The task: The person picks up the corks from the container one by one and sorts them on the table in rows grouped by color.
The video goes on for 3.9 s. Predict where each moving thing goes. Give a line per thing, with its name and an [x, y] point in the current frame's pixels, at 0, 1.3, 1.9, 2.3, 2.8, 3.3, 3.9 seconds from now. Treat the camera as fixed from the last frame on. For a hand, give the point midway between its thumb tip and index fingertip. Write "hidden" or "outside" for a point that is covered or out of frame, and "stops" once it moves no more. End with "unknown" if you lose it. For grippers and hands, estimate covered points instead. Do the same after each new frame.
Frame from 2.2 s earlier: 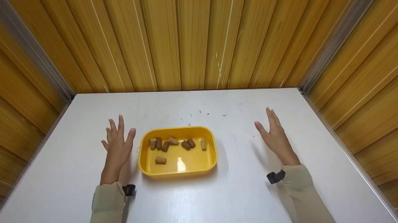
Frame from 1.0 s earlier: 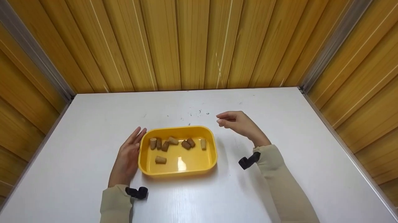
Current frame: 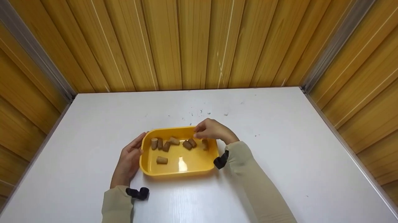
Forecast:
right hand: [198, 137] [191, 143] [181, 140] [177, 142] [177, 147] [177, 151] [175, 150]

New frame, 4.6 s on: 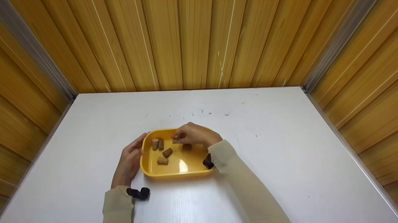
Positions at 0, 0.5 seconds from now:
light tan cork: [176, 141] [183, 130]
right hand: [178, 143] [186, 135]

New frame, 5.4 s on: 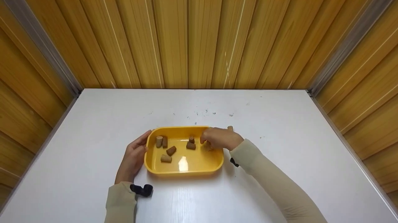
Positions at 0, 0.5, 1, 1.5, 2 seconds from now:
light tan cork: [209, 146] [208, 147] [208, 147] [205, 145] [208, 137]
right hand: [212, 149] [215, 149] [209, 151] [208, 148] [211, 140]

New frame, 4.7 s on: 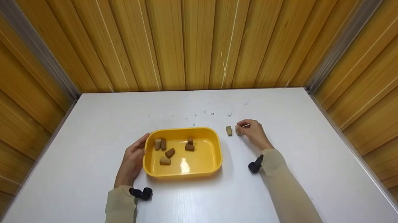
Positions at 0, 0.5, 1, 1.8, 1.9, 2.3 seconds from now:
right hand: [240, 129] [240, 128] [240, 128] [242, 124] [242, 123] [238, 120]

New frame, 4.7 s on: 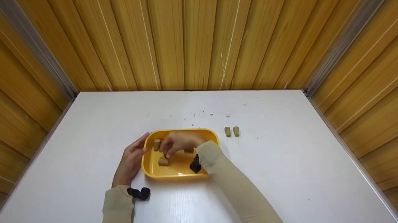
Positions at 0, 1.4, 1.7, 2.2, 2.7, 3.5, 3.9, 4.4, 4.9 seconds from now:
light tan cork: [164, 162] [164, 162] [165, 161] [166, 159] [169, 155] [178, 145] [185, 138] [197, 131] [207, 128]
right hand: [168, 157] [165, 165] [166, 163] [168, 160] [169, 158] [180, 147] [187, 140] [200, 133] [209, 130]

